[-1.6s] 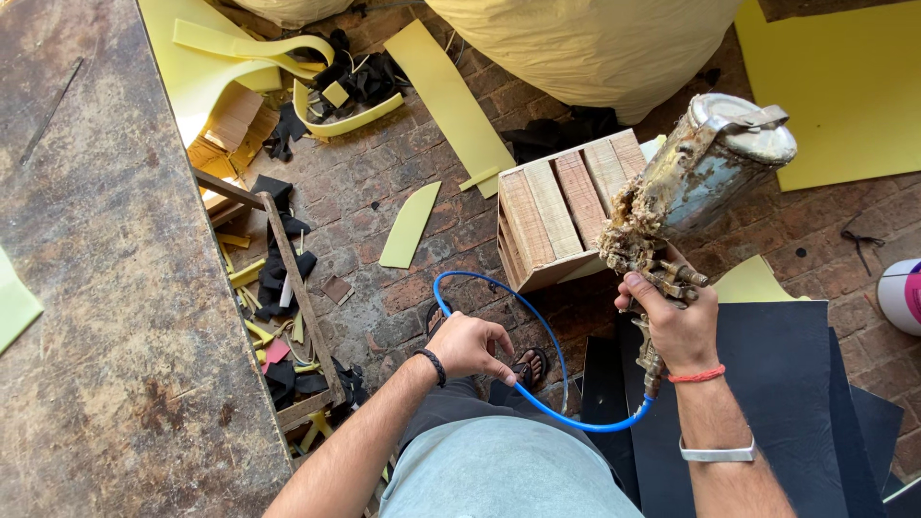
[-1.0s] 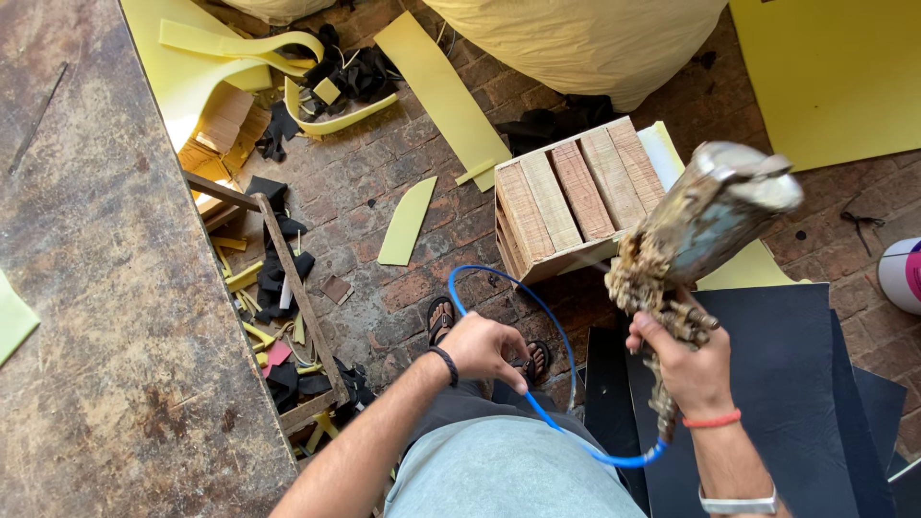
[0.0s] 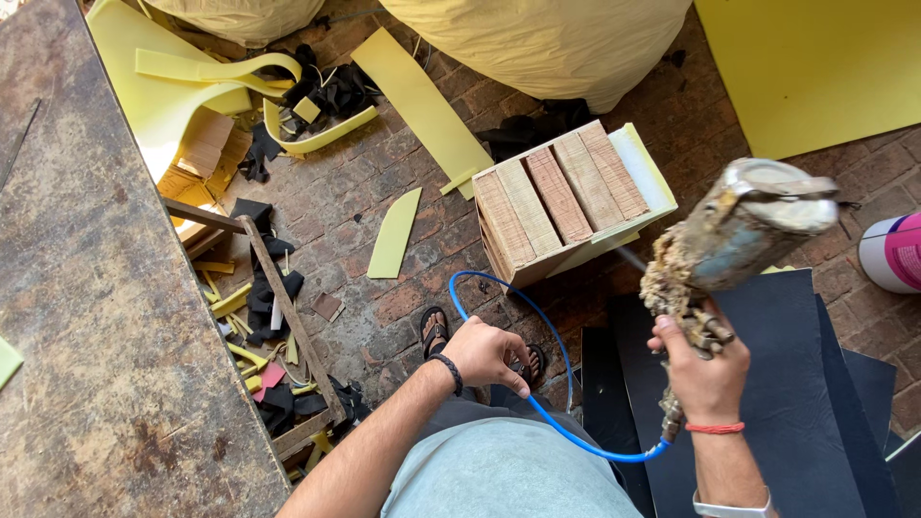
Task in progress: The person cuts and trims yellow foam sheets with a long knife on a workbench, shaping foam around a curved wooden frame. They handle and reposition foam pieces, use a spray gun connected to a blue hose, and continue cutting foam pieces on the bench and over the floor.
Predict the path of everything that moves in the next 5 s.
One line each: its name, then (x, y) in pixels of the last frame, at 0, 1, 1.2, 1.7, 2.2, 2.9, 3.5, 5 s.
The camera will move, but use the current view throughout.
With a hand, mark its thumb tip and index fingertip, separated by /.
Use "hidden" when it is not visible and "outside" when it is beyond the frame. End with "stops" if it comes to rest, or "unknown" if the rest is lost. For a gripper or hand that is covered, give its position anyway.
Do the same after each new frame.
glue-crusted metal spray gun: (711, 256) (764, 226) (766, 231) (786, 237) (803, 197) (806, 241) (750, 221) outside
blue air hose: (557, 427) (577, 419) (576, 420) (580, 421) (578, 400) (580, 421) (551, 419) outside
left hand: (528, 403)/(524, 368) (547, 392)/(538, 360) (548, 394)/(539, 361) (555, 396)/(545, 365) (550, 380)/(536, 351) (556, 395)/(548, 360) (520, 398)/(517, 365) outside
right hand: (662, 319)/(668, 303) (708, 298)/(712, 285) (712, 296)/(713, 285) (726, 299)/(732, 284) (732, 267)/(734, 260) (736, 306)/(740, 293) (691, 290)/(689, 282) outside

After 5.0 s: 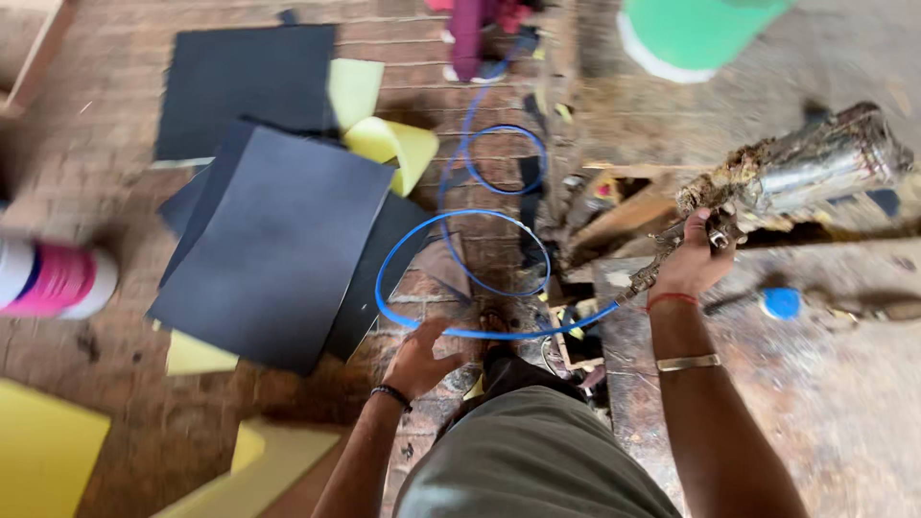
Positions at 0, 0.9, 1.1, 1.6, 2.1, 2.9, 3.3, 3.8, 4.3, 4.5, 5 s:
glue-crusted metal spray gun: (755, 184) (796, 267) (796, 267) hidden hidden hidden hidden hidden hidden hidden hidden
blue air hose: (453, 332) (550, 184) (550, 184) (550, 184) hidden hidden hidden hidden hidden hidden hidden
left hand: (462, 358)/(449, 324) (479, 313)/(471, 295) (456, 304)/(448, 286) outside outside outside outside outside outside outside outside
right hand: (702, 205)/(705, 207) (723, 234)/(774, 277) (566, 219)/(596, 201) (255, 245)/(206, 317) (65, 490)/outside outside outside outside outside outside outside

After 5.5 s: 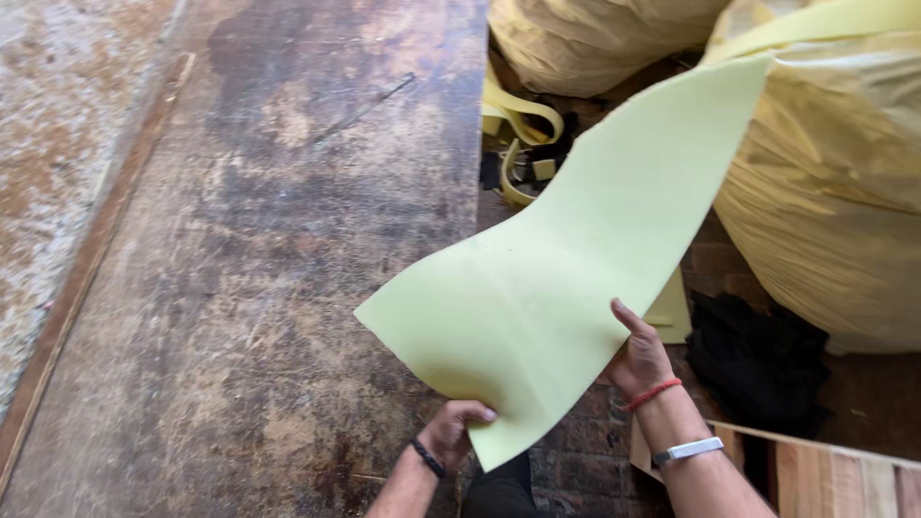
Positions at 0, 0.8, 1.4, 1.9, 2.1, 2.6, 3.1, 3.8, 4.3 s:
large pale yellow foam sheet: (568, 266) (693, 445) outside outside outside outside outside outside outside
left hand: (490, 414)/(504, 398) outside (822, 492)/(816, 429) (879, 458)/(852, 437) (895, 463)/(864, 437) (900, 469)/(873, 434) outside/(915, 460) outside outside
right hand: (617, 302)/(597, 293) outside/(772, 516) outside outside outside outside outside outside outside

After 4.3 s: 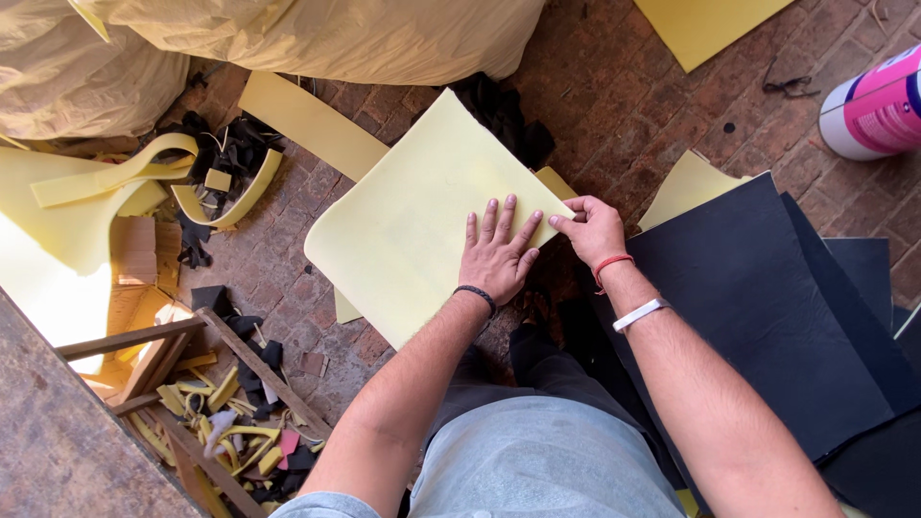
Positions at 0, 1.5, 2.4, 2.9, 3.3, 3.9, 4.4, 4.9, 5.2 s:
large pale yellow foam sheet: (429, 216) (397, 234) (410, 215) (422, 207) (417, 210) (392, 212) (277, 296) (277, 296) hidden
left hand: (542, 247)/(543, 207) (388, 337)/(396, 326) (401, 236)/(358, 207) (411, 243)/(364, 213) (482, 270)/(439, 229) (374, 313)/(372, 297) outside outside outside
right hand: (544, 210)/(555, 197) (440, 205)/(446, 149) (407, 213)/(401, 161) (443, 215)/(450, 149) (441, 213)/(454, 142) (416, 199)/(426, 133) (201, 340)/(188, 369) (120, 426)/(128, 456) (89, 457)/(104, 492)

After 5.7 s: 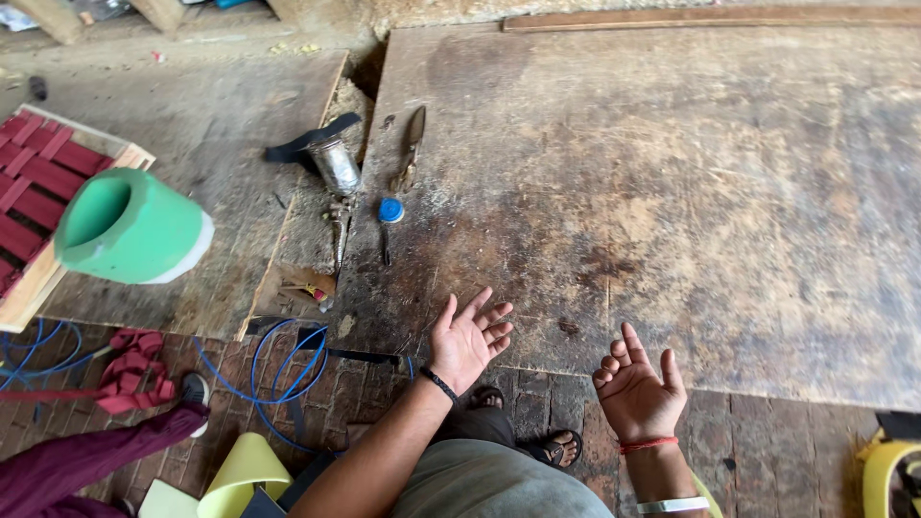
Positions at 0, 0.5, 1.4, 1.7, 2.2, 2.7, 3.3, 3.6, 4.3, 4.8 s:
left hand: (450, 295)/(492, 289) (495, 270)/(537, 273) outside outside outside outside outside outside outside outside
right hand: (672, 349)/(625, 327) (724, 358)/(682, 328) outside outside outside outside outside outside outside outside

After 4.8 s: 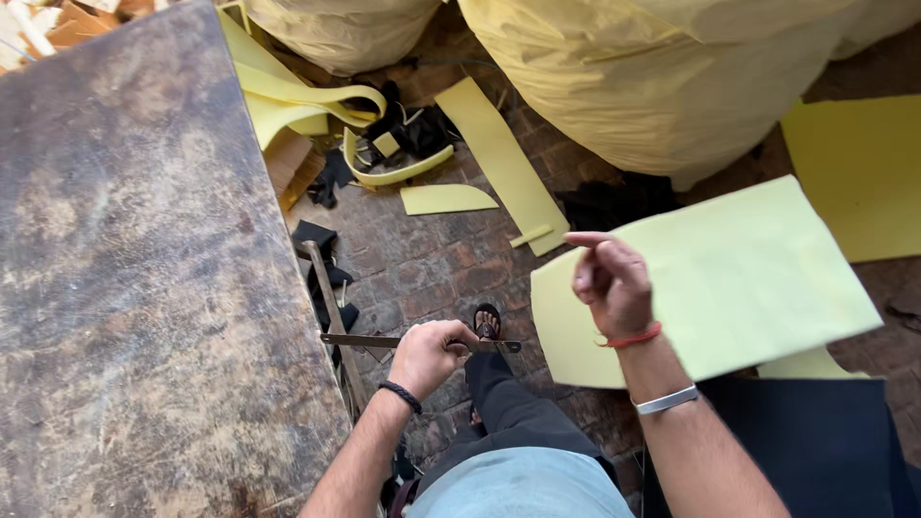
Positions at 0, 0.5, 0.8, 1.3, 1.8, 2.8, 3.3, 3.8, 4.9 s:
large pale yellow foam sheet: (712, 288) (712, 288) (712, 288) (713, 286) (712, 281) (709, 269) (730, 271) stops
long flat knife blade: (417, 342) (537, 399) (683, 422) (758, 452) (719, 385) (651, 257) (581, 204) (394, 247) (850, 283)
pale yellow foam offcut with curved edge: hidden hidden hidden hidden hidden (572, 315) (526, 291) (283, 386) hidden
left hand: (464, 350)/(474, 340) (570, 409)/(585, 404) (638, 413)/(644, 388) (635, 388)/(637, 352) (633, 374)/(640, 373) (601, 370)/(606, 373) (504, 326)/(503, 312) (224, 500)/(203, 490) (453, 315)/(456, 309)
right hand: (611, 250)/(577, 241) (601, 415)/(592, 400) (703, 454)/(691, 425) (780, 479)/(763, 459) (706, 382)/(691, 376) (649, 261)/(637, 262) (595, 226)/(590, 214) (451, 304)/(445, 314) (796, 350)/(772, 354)

